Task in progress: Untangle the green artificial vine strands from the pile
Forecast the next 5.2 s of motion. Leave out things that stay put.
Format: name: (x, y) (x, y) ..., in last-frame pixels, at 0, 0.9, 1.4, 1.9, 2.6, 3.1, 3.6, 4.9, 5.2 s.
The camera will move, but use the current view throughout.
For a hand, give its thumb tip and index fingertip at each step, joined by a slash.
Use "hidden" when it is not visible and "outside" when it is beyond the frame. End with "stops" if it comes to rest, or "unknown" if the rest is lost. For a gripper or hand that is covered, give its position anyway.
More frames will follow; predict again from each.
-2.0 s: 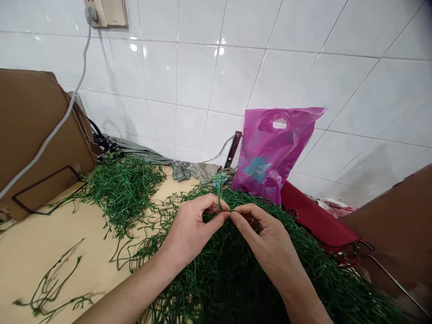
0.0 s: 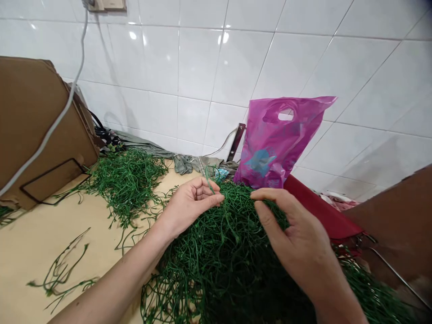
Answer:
small bunch of green artificial vine strands: (218, 201) (229, 211) (232, 210) (220, 199) (227, 206) (234, 207) (220, 188) hidden (53, 231)
left hand: (226, 197)/(217, 193) (235, 203)/(232, 210) (234, 206)/(235, 213) (225, 187)/(221, 194) (241, 204)/(230, 199) (236, 197)/(234, 203) (230, 192)/(226, 196) unknown
right hand: (257, 205)/(251, 199) (235, 209)/(235, 216) (241, 209)/(238, 214) (273, 197)/(267, 195) (235, 208)/(232, 206) (242, 207)/(243, 213) (244, 208)/(242, 192) (251, 235)/(242, 230) (265, 213)/(258, 212)

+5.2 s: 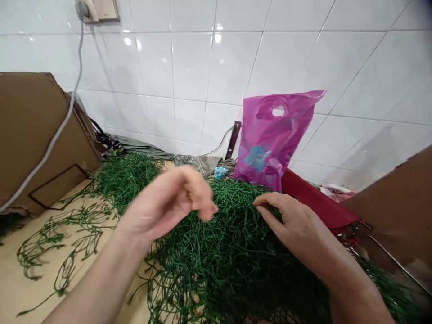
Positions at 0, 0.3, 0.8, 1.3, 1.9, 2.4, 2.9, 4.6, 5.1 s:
green artificial vine strand: hidden hidden (229, 206) (217, 198) (230, 196) (229, 199) (227, 201) (233, 211) hidden
left hand: (195, 163)/(197, 170) (239, 220)/(236, 209) (237, 207)/(234, 214) (220, 189)/(216, 205) (227, 202)/(228, 195) (225, 204)/(228, 199) (221, 202)/(226, 203) (237, 218)/(237, 213) (159, 180)/(164, 167)
right hand: (261, 206)/(254, 206) (252, 205)/(245, 207) (241, 203)/(240, 194) (246, 200)/(239, 194) (235, 203)/(235, 191) (234, 203)/(232, 193) (228, 204)/(227, 210) (256, 210)/(253, 204) unknown

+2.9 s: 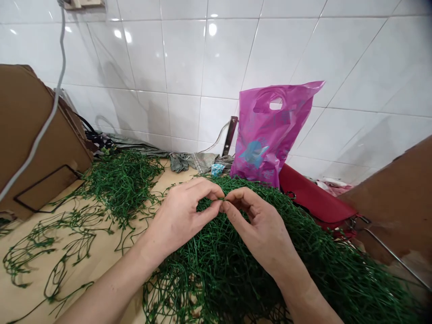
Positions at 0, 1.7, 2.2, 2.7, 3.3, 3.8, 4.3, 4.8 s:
green artificial vine strand: (223, 201) (230, 211) hidden hidden hidden hidden hidden hidden
tangled bunch of green artificial vine strands: hidden hidden (142, 152) (142, 132) (202, 178) (284, 153) (245, 184) (235, 182)
left hand: (217, 201)/(222, 202) (233, 218)/(233, 213) (153, 179)/(159, 166) (86, 94)/(102, 95) (181, 146)/(190, 152) (110, 126)/(101, 120) (171, 203)/(197, 177) unknown
right hand: (224, 204)/(223, 209) (253, 209)/(250, 202) unknown

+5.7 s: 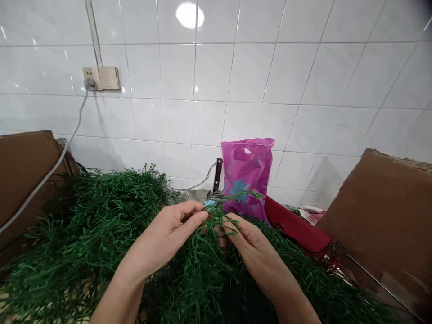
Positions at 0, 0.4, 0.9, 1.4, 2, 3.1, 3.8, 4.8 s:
tangled bunch of green artificial vine strands: (213, 229) (204, 233) (204, 244) (209, 244) (206, 242) (195, 243) (202, 252) (192, 232)
left hand: (208, 213)/(211, 225) (203, 205)/(200, 221) (207, 217)/(203, 223) (208, 221)/(207, 230) (205, 215)/(203, 224) (202, 212)/(195, 226) (218, 226)/(210, 238) (195, 200)/(190, 215)
right hand: (222, 219)/(226, 244) (243, 213)/(242, 196) (248, 207)/(237, 212) (231, 218)/(222, 218) (227, 223)/(222, 221) (269, 205)/(264, 205) (238, 220)/(230, 226) (306, 211)/(299, 211)

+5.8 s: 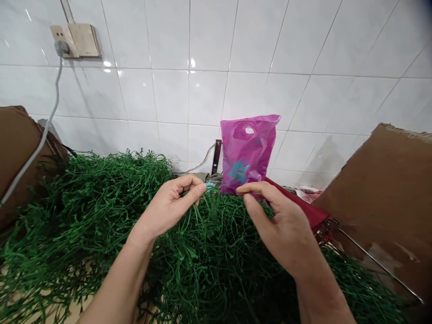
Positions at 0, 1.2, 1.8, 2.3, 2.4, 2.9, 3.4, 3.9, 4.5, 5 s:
tangled bunch of green artificial vine strands: (192, 221) (205, 226) (212, 232) (198, 225) (200, 227) (202, 224) (194, 236) (206, 221) (193, 225) (213, 220)
left hand: (207, 186)/(200, 200) (218, 193)/(209, 208) (230, 205)/(221, 222) (215, 188)/(207, 205) (217, 188)/(209, 205) (218, 192)/(210, 208) (220, 196)/(212, 214) (217, 191)/(213, 206) (208, 183)/(205, 200) (223, 202)/(224, 195)
right hand: (245, 195)/(237, 193) (228, 196)/(226, 195) (246, 198)/(239, 200) (257, 192)/(251, 189) (242, 195)/(237, 194) (223, 205)/(219, 204) (278, 185)/(275, 186) (219, 198)/(214, 201) (272, 182)/(268, 190) (230, 197)/(224, 197)

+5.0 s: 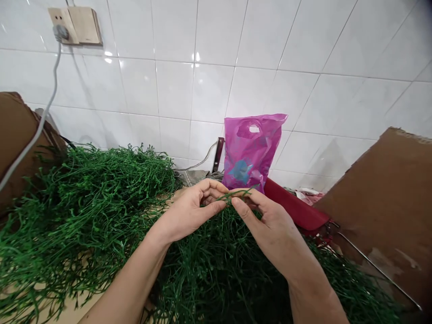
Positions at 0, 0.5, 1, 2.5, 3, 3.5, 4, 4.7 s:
tangled bunch of green artificial vine strands: (216, 221) (217, 219) (217, 222) (211, 232) (206, 232) (225, 239) (225, 226) (228, 241)
left hand: (227, 202)/(227, 195) (221, 189)/(219, 195) (225, 197)/(222, 202) (224, 208)/(217, 218) (229, 199)/(220, 213) (230, 193)/(225, 208) (232, 197)/(226, 211) (238, 206)/(227, 224)
right hand: (234, 197)/(228, 197) (236, 197)/(230, 195) (229, 201)/(224, 196) (227, 207)/(227, 220) (224, 198)/(223, 211) (251, 195)/(247, 210) (238, 197)/(228, 208) (246, 213)/(253, 221)

